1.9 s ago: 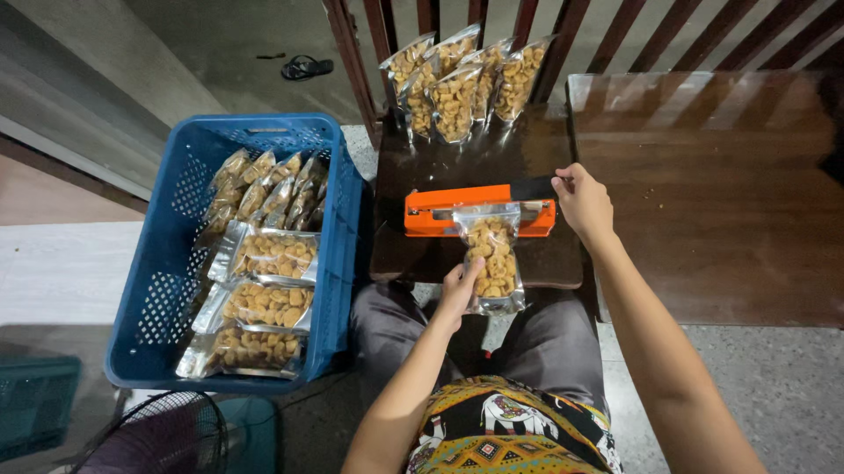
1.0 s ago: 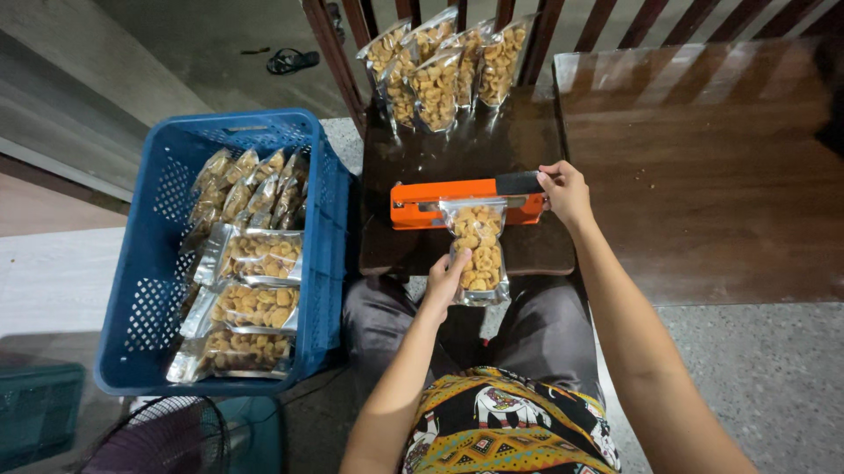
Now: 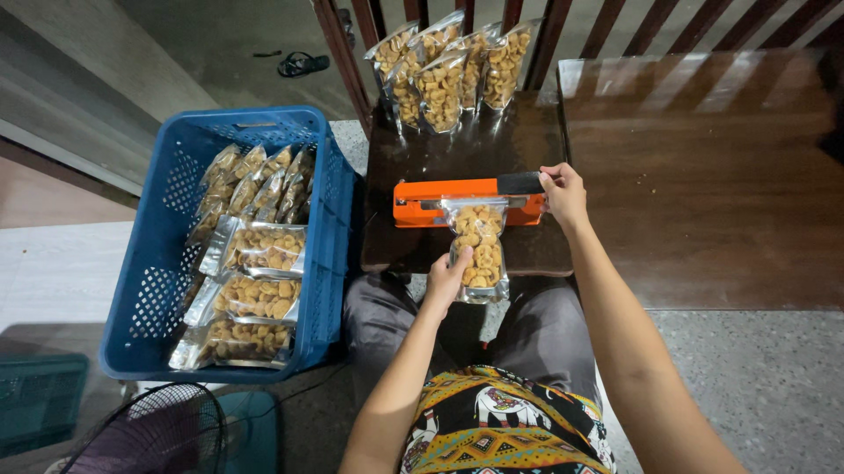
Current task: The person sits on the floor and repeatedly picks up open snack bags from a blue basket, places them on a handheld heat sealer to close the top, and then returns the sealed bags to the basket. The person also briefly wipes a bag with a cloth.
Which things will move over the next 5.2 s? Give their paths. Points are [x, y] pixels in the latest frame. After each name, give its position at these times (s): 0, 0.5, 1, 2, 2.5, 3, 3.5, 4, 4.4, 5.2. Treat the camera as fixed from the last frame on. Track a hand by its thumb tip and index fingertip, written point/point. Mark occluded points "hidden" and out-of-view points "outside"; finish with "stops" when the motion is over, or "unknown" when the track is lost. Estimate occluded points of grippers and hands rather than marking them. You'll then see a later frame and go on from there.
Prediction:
clear foil snack bag: [479, 249] [478, 249] [478, 248] [479, 247] [477, 248] [459, 260] [269, 221] [252, 210] [252, 208] [259, 210]
clear foil snack bag: [440, 92] [440, 92] [440, 92] [440, 92] [440, 92] [440, 92] [440, 92] [440, 92] [440, 92] [465, 103]
orange heat sealer with black handle: [468, 200] [468, 200] [468, 200] [469, 198] [467, 199] [451, 202] stops
left hand: [469, 249]/[468, 261] [469, 249]/[468, 261] [468, 249]/[466, 258] [468, 247]/[469, 259] [466, 248]/[470, 261] [456, 277]/[446, 279] [294, 272]/[267, 257] [296, 242]/[268, 226] [297, 236]/[280, 222] [344, 227]/[332, 207]
right hand: [542, 175]/[542, 173] [542, 176]/[540, 172] [541, 174]/[539, 172] [546, 173]/[544, 178] [544, 173]/[547, 183] [465, 278]/[486, 245] [304, 254]/[298, 195] [275, 220]/[255, 185] [296, 212]/[276, 191] [494, 66]/[492, 67]

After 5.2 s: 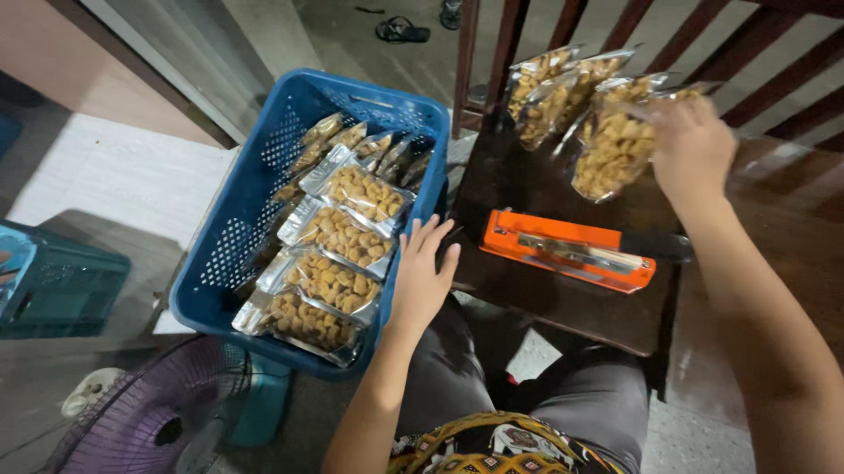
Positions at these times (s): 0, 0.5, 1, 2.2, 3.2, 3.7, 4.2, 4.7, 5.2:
clear foil snack bag: [613, 150] [605, 277] [554, 311] [565, 303] stops
left hand: [457, 247]/[448, 222] [583, 312]/[570, 253] [544, 308]/[538, 312] [553, 295]/[551, 298] [556, 294]/[551, 292] [554, 295]/[551, 293] [557, 295]/[554, 293] [558, 293]/[559, 293] [559, 296]/[558, 299]
right hand: [666, 124]/[663, 123] [678, 211]/[680, 205] [666, 238]/[677, 234] [649, 246]/[645, 245] stops

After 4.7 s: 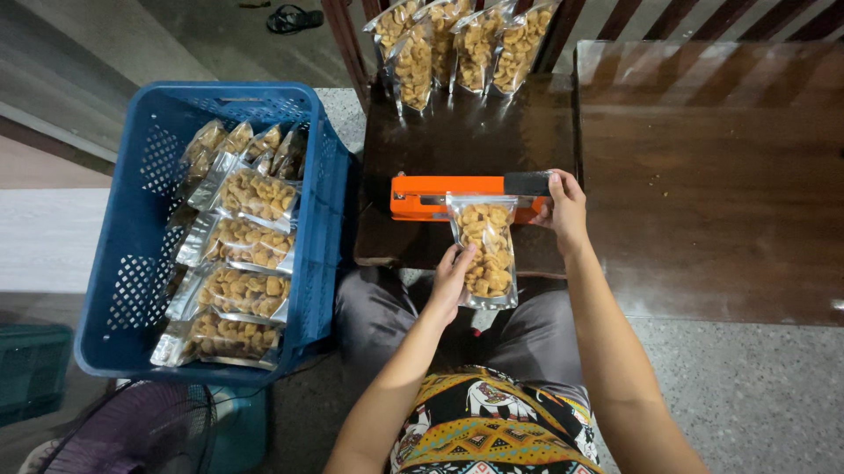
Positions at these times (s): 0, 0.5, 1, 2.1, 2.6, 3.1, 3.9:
clear foil snack bag: [485, 250] [487, 252] [472, 260] [227, 133] [248, 131] [266, 135] [266, 135]
clear foil snack bag: [413, 68] [413, 68] [413, 68] [413, 68] [413, 68] [423, 74] [469, 225]
left hand: [472, 246]/[477, 245] [473, 248]/[478, 251] [452, 257]/[465, 261] [296, 218]/[275, 184] [296, 188]/[285, 176] [288, 193]/[287, 187] [450, 249]/[446, 208]
right hand: [553, 174]/[545, 175] [554, 178]/[547, 179] [525, 246]/[534, 227] [261, 147]/[243, 110] [287, 143]/[271, 109] [428, 63]/[415, 47] [476, 161]/[465, 152]

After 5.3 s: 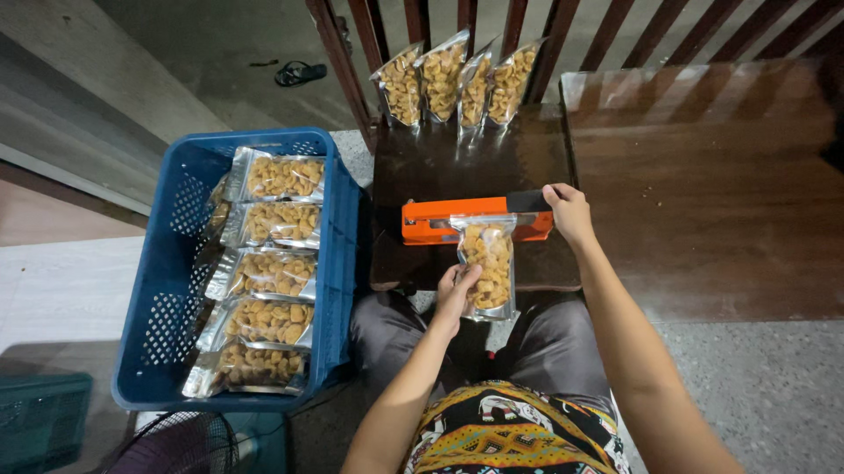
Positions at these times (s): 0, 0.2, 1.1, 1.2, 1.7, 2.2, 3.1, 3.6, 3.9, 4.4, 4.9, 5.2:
clear foil snack bag: [488, 266] [488, 268] [489, 266] [489, 266] [489, 266] [489, 266] [489, 264] [488, 264] [480, 273] [441, 305] [306, 357] [211, 347]
left hand: [477, 269]/[476, 267] [477, 270]/[477, 266] [481, 267]/[479, 267] [482, 267]/[479, 269] [480, 268]/[478, 269] [479, 268]/[477, 267] [479, 264]/[475, 266] [478, 262]/[479, 264] [473, 271]/[475, 278] [434, 319]/[433, 302] [295, 365]/[297, 321] [112, 351]/[108, 337]
right hand: [548, 188]/[548, 190] [547, 189]/[544, 192] [552, 186]/[543, 190] [552, 186]/[544, 191] [552, 187]/[541, 191] [550, 188]/[541, 192] [550, 185]/[544, 190] [550, 190]/[547, 193] [527, 234]/[525, 226] [486, 244]/[479, 243] [370, 308]/[367, 294] [286, 316]/[283, 303]

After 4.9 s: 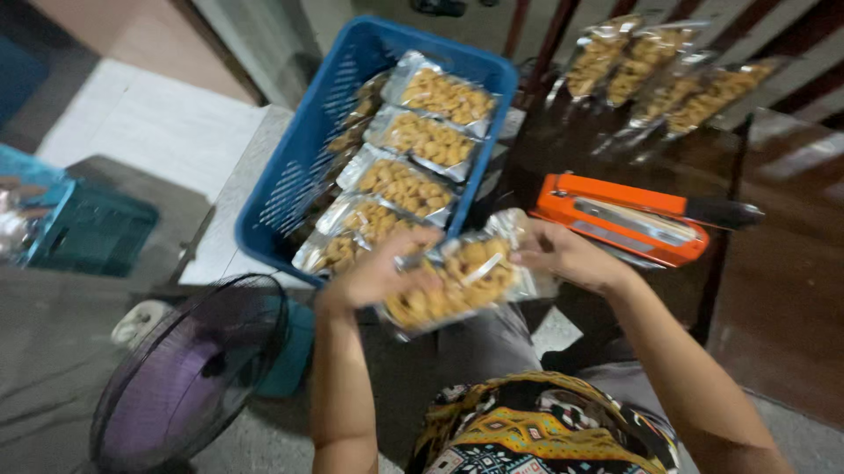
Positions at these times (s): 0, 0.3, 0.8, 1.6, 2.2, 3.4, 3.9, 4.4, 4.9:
clear foil snack bag: [459, 279] [356, 231] [326, 242] [324, 230] stops
clear foil snack bag: [716, 97] [716, 97] [716, 97] [706, 103] [731, 116] [607, 276] [603, 268] stops
left hand: [430, 282]/[434, 242] [264, 196]/[259, 183] [304, 209]/[294, 196] [498, 194]/[499, 173] [588, 223]/[592, 207] [626, 280]/[623, 272] [619, 268]/[614, 266] [620, 268]/[609, 261] [618, 270]/[606, 262]
right hand: [516, 260]/[509, 246] [418, 233]/[414, 220] [347, 268]/[350, 262] [746, 103]/[772, 42] [803, 111]/[805, 91] [727, 202]/[727, 204] [721, 209]/[719, 213] [719, 210]/[708, 214] [709, 210]/[697, 216]

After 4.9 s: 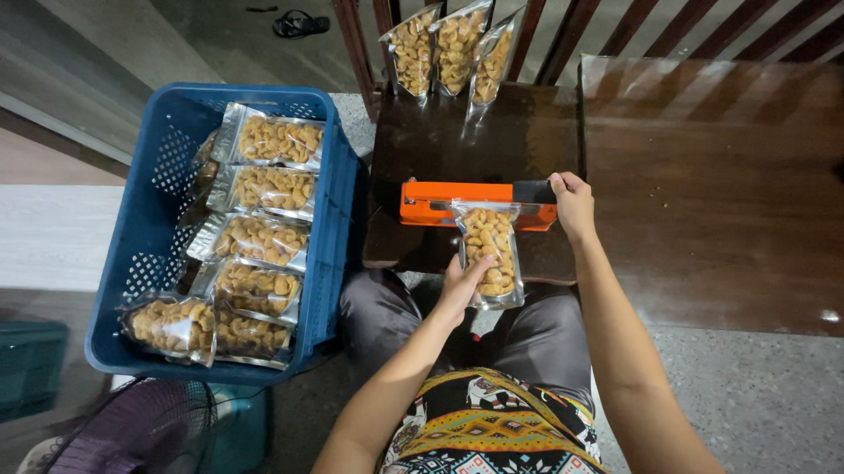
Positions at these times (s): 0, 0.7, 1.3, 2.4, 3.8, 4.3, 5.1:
clear foil snack bag: [489, 254] [489, 255] [490, 253] [492, 253] [474, 304] [423, 314] [215, 266]
left hand: [489, 259]/[483, 251] [489, 258]/[484, 253] [492, 259]/[486, 252] [491, 258]/[485, 256] [456, 328]/[461, 296] [380, 339]/[397, 286] [151, 254]/[147, 252]
right hand: [556, 175]/[551, 182] [555, 175]/[550, 183] [557, 175]/[550, 183] [558, 172]/[550, 182] [533, 233]/[534, 204] [466, 284]/[450, 259] [266, 272]/[269, 261]

